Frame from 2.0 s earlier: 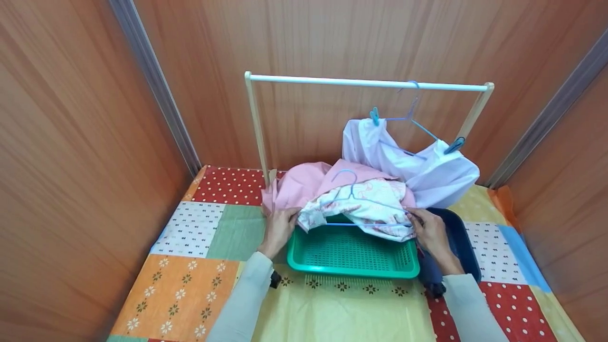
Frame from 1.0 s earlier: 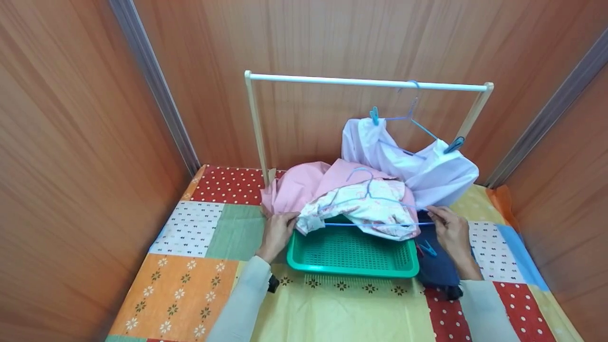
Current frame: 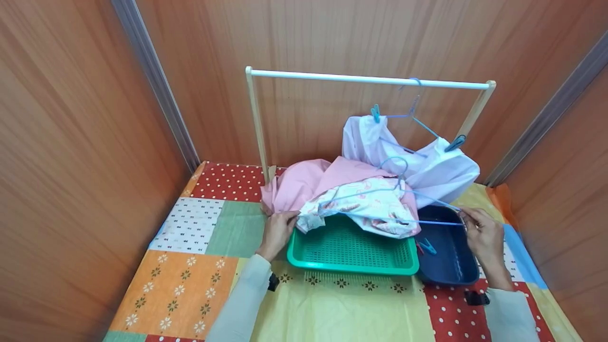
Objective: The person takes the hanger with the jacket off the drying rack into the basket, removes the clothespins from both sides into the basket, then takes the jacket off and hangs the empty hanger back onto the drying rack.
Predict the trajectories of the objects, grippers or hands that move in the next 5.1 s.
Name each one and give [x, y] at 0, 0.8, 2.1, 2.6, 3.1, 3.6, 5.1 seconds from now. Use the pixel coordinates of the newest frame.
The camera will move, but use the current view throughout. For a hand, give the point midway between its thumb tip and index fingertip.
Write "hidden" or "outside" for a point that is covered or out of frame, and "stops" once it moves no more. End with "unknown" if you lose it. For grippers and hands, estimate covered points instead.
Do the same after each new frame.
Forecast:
light blue wire hanger: [397, 199] [395, 180] [370, 140] [357, 133] [346, 126] [339, 116] [316, 127]
right hand: [458, 210] [460, 196] [429, 156] [414, 147] [401, 138] [390, 130] [378, 136]

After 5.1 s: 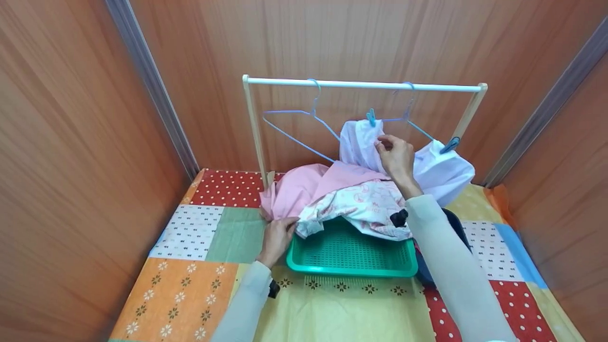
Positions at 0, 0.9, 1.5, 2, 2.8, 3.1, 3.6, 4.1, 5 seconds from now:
left hand: [294, 221] [294, 220] [272, 212] [272, 213] [297, 207] [316, 231] [303, 226] [274, 204] [279, 210]
right hand: [373, 140] [400, 180] [410, 206] [410, 215] [396, 212] [376, 230] [381, 226] [392, 195] [379, 196]

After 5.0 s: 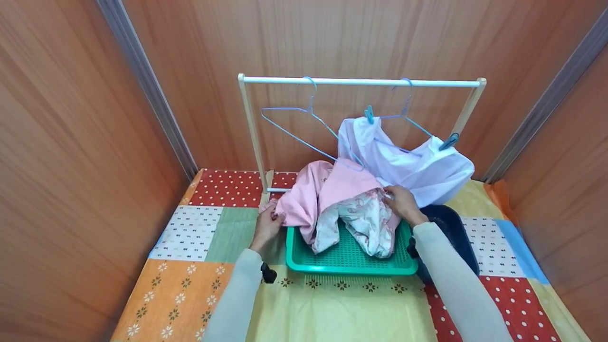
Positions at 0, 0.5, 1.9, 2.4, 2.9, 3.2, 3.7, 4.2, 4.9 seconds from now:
pink jacket with floral lining: [338, 201] [337, 202] [343, 209] [341, 210] [339, 210] [340, 209] [344, 212] stops
left hand: [278, 209] [280, 194] [307, 211] [279, 205] [283, 210] [299, 209] [327, 246] [317, 215] [307, 190]
right hand: [378, 193] [379, 187] [361, 228] [362, 191] [357, 190] [353, 193] [351, 239] [362, 219] [376, 185]

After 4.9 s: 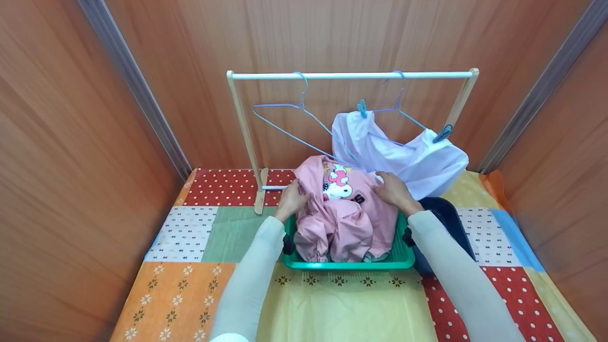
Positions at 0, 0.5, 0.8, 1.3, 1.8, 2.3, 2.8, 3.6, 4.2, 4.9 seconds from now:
left hand: [302, 187] [306, 191] [307, 188] [314, 207] [326, 250] [303, 207] [297, 202] [315, 225] [323, 252] [309, 200]
right hand: [371, 180] [370, 183] [366, 177] [358, 199] [355, 256] [355, 215] [342, 185] [340, 214] [332, 240] [347, 195]

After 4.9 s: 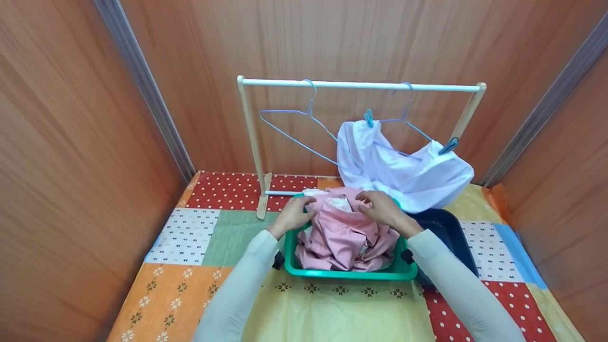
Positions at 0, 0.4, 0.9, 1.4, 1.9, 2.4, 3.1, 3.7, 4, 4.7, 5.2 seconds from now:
pink jacket with floral lining: [345, 230] [344, 230] [344, 230] [343, 230] [343, 230] [346, 228] [346, 239] stops
left hand: [313, 207] [315, 196] [321, 197] [317, 198] [313, 192] [320, 194] [330, 244] [328, 259] [323, 263] [325, 248] [311, 229]
right hand: [351, 203] [357, 194] [351, 197] [354, 195] [356, 193] [361, 189] [347, 243] [341, 257] [339, 261] [345, 248] [358, 236]

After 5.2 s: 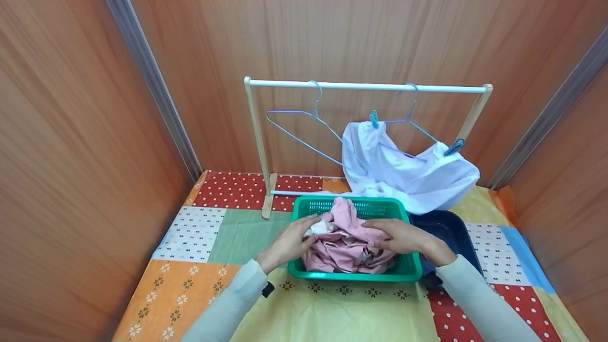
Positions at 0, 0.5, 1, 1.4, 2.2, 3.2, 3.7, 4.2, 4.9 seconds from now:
white jacket: [409, 173] [409, 173] [409, 173] [409, 173] [409, 173] [399, 174] [396, 174] [393, 169] [392, 170]
left hand: [315, 228] [287, 235] [291, 246] [291, 243] stops
right hand: [362, 236] [374, 218] [397, 197] [409, 192] [457, 158] [439, 160] [438, 161] [443, 158] [444, 166]

